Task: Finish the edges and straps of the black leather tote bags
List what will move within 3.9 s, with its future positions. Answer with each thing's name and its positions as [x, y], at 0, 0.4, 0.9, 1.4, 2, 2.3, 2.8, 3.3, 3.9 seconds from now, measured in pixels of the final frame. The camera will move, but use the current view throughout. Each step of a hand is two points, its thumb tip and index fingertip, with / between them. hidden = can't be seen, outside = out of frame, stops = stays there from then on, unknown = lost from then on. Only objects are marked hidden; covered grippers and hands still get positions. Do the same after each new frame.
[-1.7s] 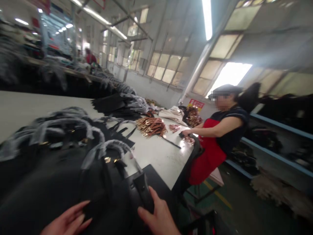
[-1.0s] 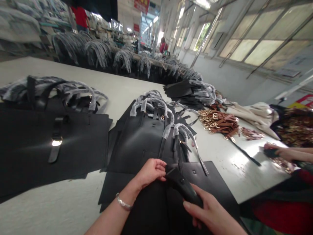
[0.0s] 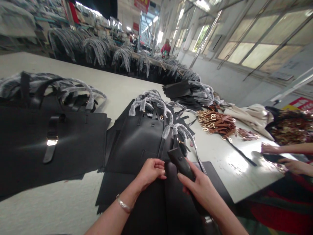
black handheld thread trimmer with hose: [183, 168] [192, 185] [190, 188] [191, 189] [190, 188] [190, 188] [184, 189] [178, 181] [201, 188]
black leather tote panel with buckle strap: [159, 204] [161, 201] [161, 200] [158, 198] [159, 198] [159, 201] [162, 210] [162, 209] [168, 198]
left hand: [169, 174]/[168, 168] [167, 168]/[167, 166] [166, 167]/[166, 165] [164, 169]/[162, 169] [167, 172]/[165, 170] [164, 165]/[159, 162] [163, 185]/[161, 185] [164, 186]/[161, 189] [167, 175]/[165, 162]
right hand: [182, 177]/[183, 161] [190, 196]/[193, 180] [188, 201]/[188, 181] [188, 201]/[189, 183] [188, 201]/[188, 184] [188, 201]/[189, 182] [185, 203]/[178, 184] [172, 185]/[173, 188] [198, 193]/[196, 192]

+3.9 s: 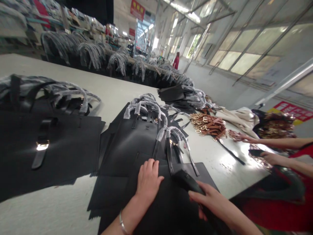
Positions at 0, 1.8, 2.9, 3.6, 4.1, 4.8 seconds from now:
black handheld thread trimmer with hose: [192, 187] [246, 222] [226, 190] [204, 179] [193, 181] [208, 189]
black leather tote panel with buckle strap: [161, 199] [188, 192] [185, 201] [180, 198] [180, 198] [188, 188]
left hand: [161, 177]/[159, 164] [215, 151]/[211, 143] [191, 194]/[193, 185] [191, 197]/[192, 190] [185, 200]/[189, 196] [191, 167]/[193, 163]
right hand: [189, 192]/[187, 192] [241, 223]/[235, 210] [217, 181]/[216, 184] [198, 173]/[199, 176] [191, 183]/[190, 184] [204, 192]/[202, 187]

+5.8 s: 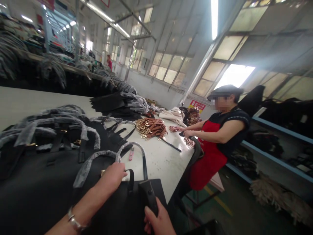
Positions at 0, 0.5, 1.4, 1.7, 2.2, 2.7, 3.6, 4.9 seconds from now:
black handheld thread trimmer with hose: [150, 200] [149, 202] [133, 217] [148, 212] [140, 223] [156, 217] [164, 210] [143, 227]
black leather tote panel with buckle strap: [126, 210] outside outside outside [118, 228] outside outside hidden
left hand: [125, 173]/[123, 176] [124, 210]/[127, 211] [118, 207]/[120, 216] [119, 219]/[123, 207] [127, 227]/[130, 208] [115, 209]/[116, 202] [107, 189]/[101, 176] unknown
right hand: [144, 204]/[146, 199] [147, 205]/[152, 196] outside/[133, 213] [143, 228]/[148, 207] outside/[131, 223] [147, 230]/[151, 217] [159, 206]/[159, 213] outside/[140, 218]

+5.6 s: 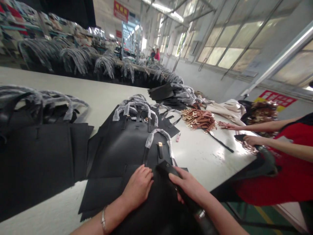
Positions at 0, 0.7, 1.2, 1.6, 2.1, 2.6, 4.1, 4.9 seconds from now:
black handheld thread trimmer with hose: [174, 178] [192, 176] [201, 177] [202, 175] [203, 177] [162, 169] [167, 176] [165, 180]
black leather tote panel with buckle strap: [156, 199] [156, 199] [156, 199] [156, 199] [170, 193] [166, 189] [167, 193] [167, 192]
left hand: [152, 180]/[155, 177] [168, 190]/[175, 182] [163, 190]/[176, 182] [165, 190]/[176, 182] [180, 181]/[181, 171] [159, 199]/[163, 185] [151, 192]/[158, 182] [141, 154]/[138, 159]
right hand: [171, 173]/[170, 172] [190, 167]/[188, 171] [199, 170]/[197, 175] [198, 166]/[196, 170] [201, 176]/[197, 172] [159, 166]/[156, 164] [167, 184]/[169, 171] [164, 188]/[164, 171]

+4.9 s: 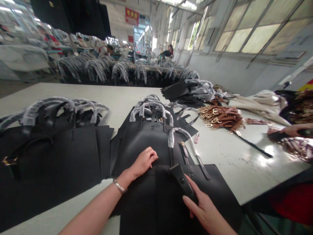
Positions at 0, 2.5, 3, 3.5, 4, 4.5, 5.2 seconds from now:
black handheld thread trimmer with hose: [185, 185] hidden [222, 182] [208, 193] [215, 190] [220, 196] [214, 208]
black leather tote panel with buckle strap: [188, 199] hidden [192, 192] [198, 211] [200, 212] [200, 214] [199, 215]

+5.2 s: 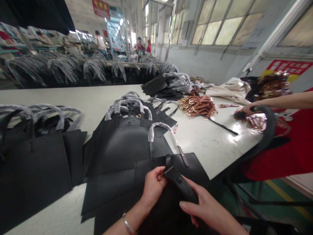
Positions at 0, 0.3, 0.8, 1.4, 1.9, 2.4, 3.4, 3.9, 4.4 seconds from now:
black handheld thread trimmer with hose: [183, 187] [188, 179] [208, 172] [224, 197] [193, 178] [189, 175] [237, 184] [187, 170] [183, 154]
black leather tote panel with buckle strap: [171, 196] [171, 195] [168, 190] [142, 187] [143, 188] [141, 189] [157, 178] stops
left hand: [172, 178]/[170, 169] [172, 176]/[172, 168] [148, 155]/[148, 149] [134, 149]/[132, 139] [165, 164]/[164, 157] [165, 163]/[161, 156] [136, 137]/[137, 139] [169, 178]/[173, 168] [170, 180]/[173, 169]
right hand: [179, 200]/[178, 174] [183, 190]/[182, 169] [201, 176]/[202, 165] [217, 200]/[221, 188] [186, 180]/[184, 177] [185, 177]/[183, 173] [231, 189]/[232, 176] [181, 173]/[180, 167] [174, 153]/[175, 148]

